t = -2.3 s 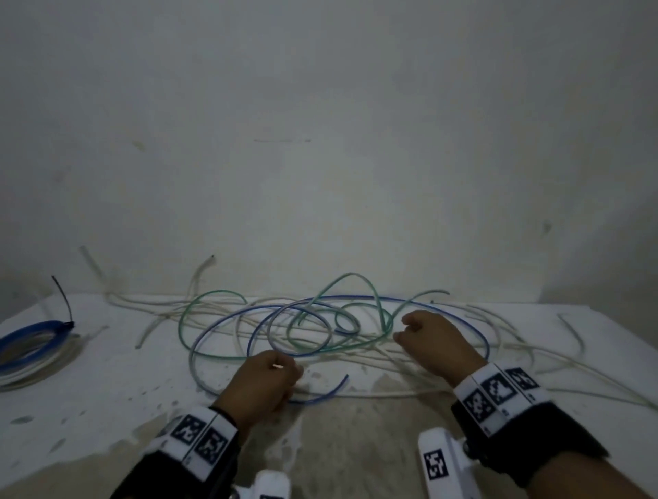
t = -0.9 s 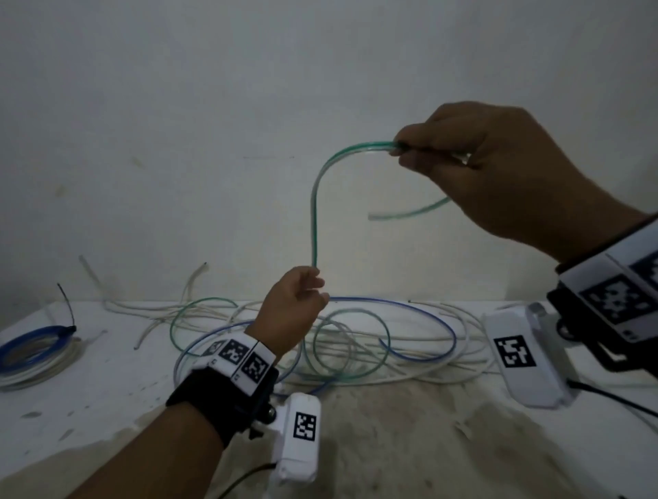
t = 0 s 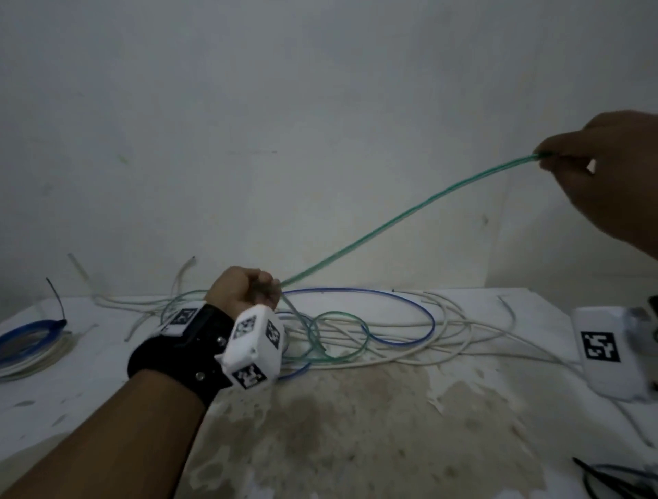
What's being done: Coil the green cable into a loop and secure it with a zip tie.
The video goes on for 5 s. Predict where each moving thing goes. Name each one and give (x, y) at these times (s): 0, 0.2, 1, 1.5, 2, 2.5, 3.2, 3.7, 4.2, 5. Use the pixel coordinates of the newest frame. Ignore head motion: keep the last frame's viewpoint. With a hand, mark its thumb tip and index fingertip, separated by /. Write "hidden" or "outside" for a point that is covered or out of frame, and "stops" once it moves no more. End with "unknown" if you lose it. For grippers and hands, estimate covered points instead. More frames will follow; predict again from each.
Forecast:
green cable: (329, 260) (341, 344) (341, 296) (352, 305) (336, 313) (322, 313) (336, 302) (319, 303) (280, 317) (267, 331)
left hand: (266, 274)/(265, 270) (283, 230)/(293, 228) (304, 229)/(323, 249) (325, 268)/(326, 277) (318, 239)/(329, 255) (299, 252)/(311, 263) (336, 282)/(340, 291) (303, 269)/(309, 282) (264, 263)/(271, 265) (252, 277)/(252, 301)
right hand: (546, 155)/(542, 152) (502, 226)/(497, 220) (426, 313)/(419, 315) (428, 342)/(415, 337) (361, 295)/(383, 249) (345, 293)/(371, 258) (363, 270)/(355, 287) (339, 265)/(320, 291) (278, 374)/(277, 397) (309, 382)/(282, 376)

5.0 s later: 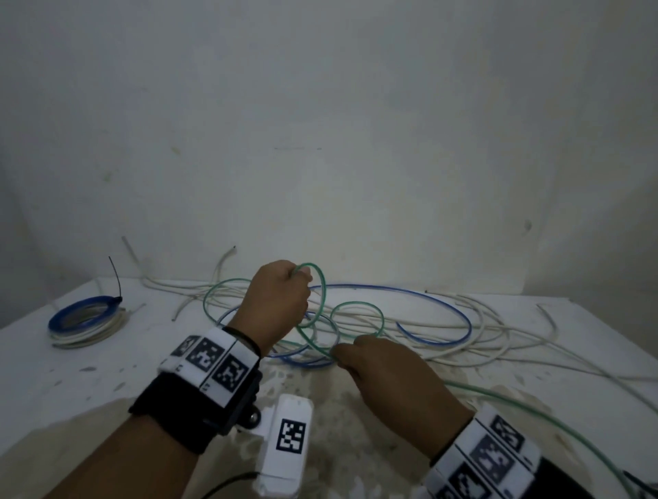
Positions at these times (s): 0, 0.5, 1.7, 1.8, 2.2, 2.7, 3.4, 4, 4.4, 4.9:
green cable: (314, 319) (278, 298) (312, 261) (310, 260) (313, 281) (316, 281) (344, 277) (393, 273) (411, 321) (414, 339)
left hand: (305, 266)/(306, 288) (249, 245)/(256, 253) (316, 272)/(321, 290) (316, 269)/(332, 278) (305, 249)/(323, 268) (292, 249)/(306, 263) (332, 268)/(355, 273) (356, 317)/(368, 304) (355, 313)/(352, 301) (361, 331)/(370, 313)
right hand: (354, 370)/(328, 362) (334, 346)/(336, 353) (323, 252)/(318, 261) (314, 256)/(310, 266) (312, 311)/(316, 325) (326, 346)/(334, 370) (332, 291)/(321, 306) (419, 276)/(393, 274) (442, 316)/(422, 321) (448, 331)/(435, 324)

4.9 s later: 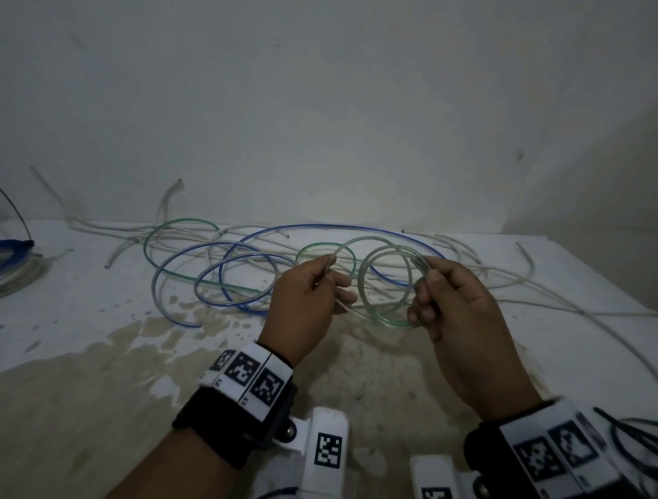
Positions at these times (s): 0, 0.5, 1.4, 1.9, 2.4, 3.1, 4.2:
green cable: (389, 282) (388, 289) (389, 326) (386, 328) (383, 323) (393, 344) (390, 323)
left hand: (327, 274)/(338, 253) (336, 266)/(353, 263) (385, 292)/(386, 304) (381, 290)/(387, 301) (375, 283)/(383, 289) (388, 309)/(393, 325) (375, 290)/(383, 297)
right hand: (429, 272)/(414, 264) (426, 275)/(410, 268) (395, 296)/(402, 287) (410, 287)/(400, 288) (416, 283)/(401, 301) (397, 300)/(383, 295) (415, 291)/(399, 280)

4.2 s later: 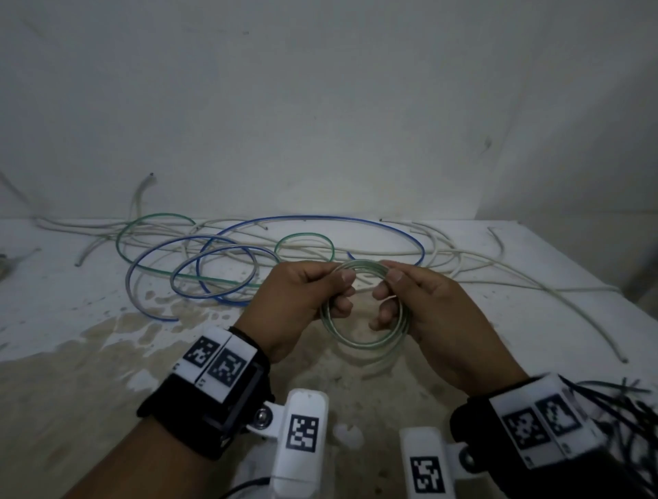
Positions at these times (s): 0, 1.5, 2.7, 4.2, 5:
green cable: (364, 305) (393, 333) (451, 370) (382, 309) (370, 312)
black zip tie: hidden hidden hidden (381, 297) (340, 259)
left hand: (349, 274)/(357, 280) (371, 271)/(387, 281) (431, 321)/(444, 315) (355, 272)/(363, 273) (353, 267)/(354, 277)
right hand: (387, 272)/(372, 262) (393, 284)/(384, 289) (637, 443)/(647, 454) (395, 319)/(385, 318) (367, 279)/(360, 266)

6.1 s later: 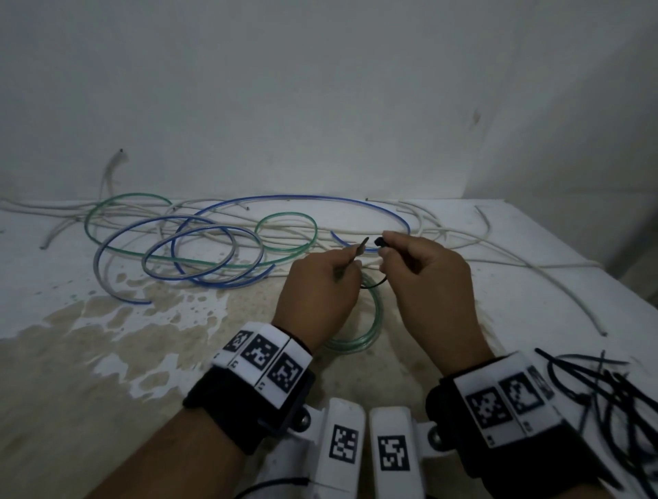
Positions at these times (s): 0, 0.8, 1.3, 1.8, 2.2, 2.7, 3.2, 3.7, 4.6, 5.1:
green cable: (355, 314) (357, 318) (367, 319) (373, 320) (370, 317) (378, 319) (373, 321) (371, 314) (375, 327) (366, 317)
black zip tie: (372, 280) (370, 275) (375, 263) (387, 260) (392, 254) (392, 251) (384, 255) (378, 270) (392, 255) (391, 252)
left hand: (357, 257)/(366, 239) (360, 259)/(374, 260) (365, 260)/(377, 265) (373, 261)/(385, 266) (376, 266)/(387, 280) (386, 249)/(392, 250) (382, 258)/(384, 254) (378, 266)/(384, 263) stops
right hand: (387, 246)/(380, 227) (377, 252)/(374, 233) (380, 250)/(377, 241) (383, 248)/(389, 267) (376, 257)/(381, 274) (385, 243)/(379, 253) (380, 251)/(380, 269) (380, 254)/(378, 258) (387, 254)/(377, 253) (385, 250)/(379, 256)

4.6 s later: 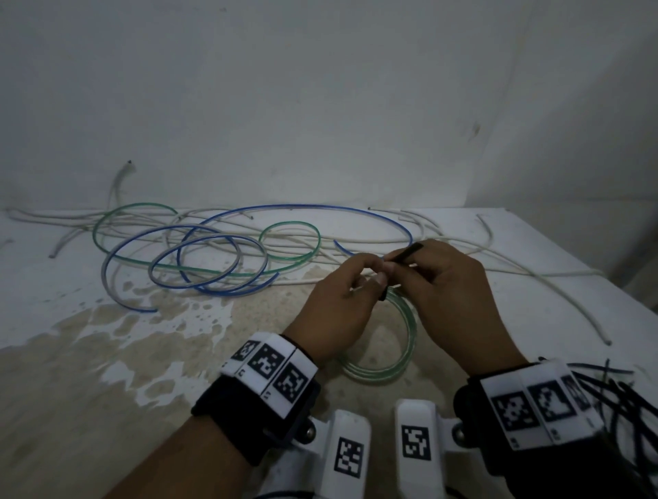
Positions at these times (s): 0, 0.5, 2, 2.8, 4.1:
green cable: (378, 335) (369, 325) (379, 334) (377, 331) (29, 409)
black zip tie: (395, 263) (393, 261) (388, 257) (399, 244) (67, 309)
left hand: (382, 272)/(392, 270) (380, 274)/(386, 269) (379, 281)/(380, 283) (373, 278)/(374, 287) (33, 339)/(45, 320)
right hand: (389, 262)/(380, 262) (388, 258)/(381, 265) (385, 274)/(383, 277) (387, 268)/(383, 276) (39, 333)/(28, 347)

